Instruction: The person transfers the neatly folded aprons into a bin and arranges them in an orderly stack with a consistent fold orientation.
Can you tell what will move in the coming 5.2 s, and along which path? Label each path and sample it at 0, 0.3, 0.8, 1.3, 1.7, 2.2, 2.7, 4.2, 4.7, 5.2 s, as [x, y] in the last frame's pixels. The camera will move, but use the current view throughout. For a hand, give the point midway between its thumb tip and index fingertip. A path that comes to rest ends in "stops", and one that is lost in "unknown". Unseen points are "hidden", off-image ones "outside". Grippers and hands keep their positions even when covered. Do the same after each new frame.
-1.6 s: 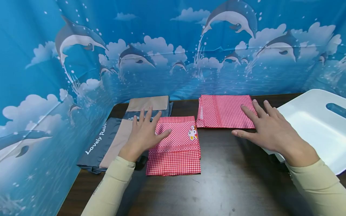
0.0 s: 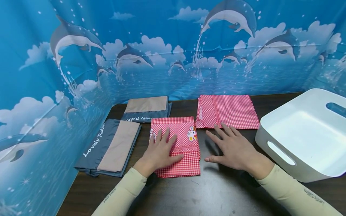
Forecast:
red gingham apron with rabbit print: [175, 145] [175, 146] [181, 149] [184, 152] [184, 152] [184, 153] [184, 153] stops
left hand: [175, 145] [176, 149] [184, 152] [187, 155] [186, 155] [182, 155] [181, 156] [177, 155] [177, 156] [167, 151]
right hand: [202, 144] [200, 146] [202, 148] [197, 156] [196, 158] unknown

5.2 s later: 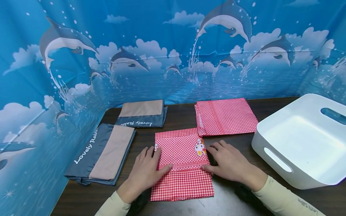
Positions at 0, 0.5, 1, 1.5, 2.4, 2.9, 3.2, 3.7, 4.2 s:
left hand: [162, 157] [164, 158] [164, 153] [161, 150] [152, 147] [156, 148] [158, 151] [158, 155] [159, 157]
right hand: [200, 159] [198, 160] [194, 159] [192, 157] [193, 157] [195, 153] [196, 155] stops

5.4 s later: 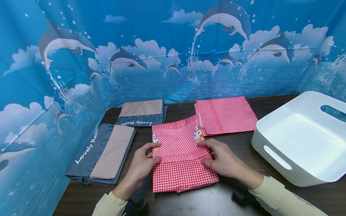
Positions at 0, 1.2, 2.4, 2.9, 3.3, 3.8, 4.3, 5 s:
red gingham apron with rabbit print: [181, 154] [183, 145] [187, 139] [191, 136] [195, 133] [201, 132] [208, 128] [226, 126]
left hand: [156, 149] [158, 140] [161, 134] [164, 130] [168, 127] [173, 124] [180, 120] [197, 115]
right hand: [195, 152] [199, 144] [204, 140] [208, 137] [213, 136] [218, 135] [226, 134] [243, 133]

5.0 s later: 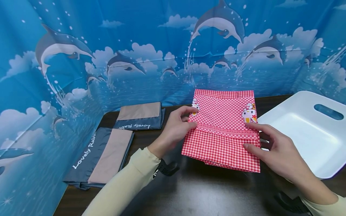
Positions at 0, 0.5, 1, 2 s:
red gingham apron with rabbit print: [223, 127] [233, 127] [241, 125] [264, 123]
left hand: [194, 116] [204, 115] [211, 110] [231, 111]
right hand: [240, 133] [249, 135] [257, 132] [284, 130]

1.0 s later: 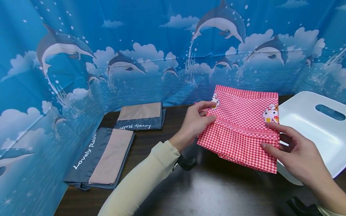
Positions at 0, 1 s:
red gingham apron with rabbit print: [243, 125] [265, 124]
left hand: [213, 110] [233, 112]
right hand: [259, 132] [286, 130]

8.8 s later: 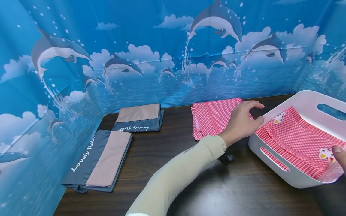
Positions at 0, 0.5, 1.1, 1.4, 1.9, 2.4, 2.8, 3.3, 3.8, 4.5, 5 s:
red gingham apron: [219, 118] [219, 118] [219, 118] [219, 118] [219, 118] [219, 118] [221, 118] [222, 118] [218, 119] [210, 123] [209, 123]
left hand: [260, 112] [235, 120] [199, 134] [196, 137] [197, 133] [194, 131] [195, 130] [198, 135] [196, 142] [191, 145] [183, 134]

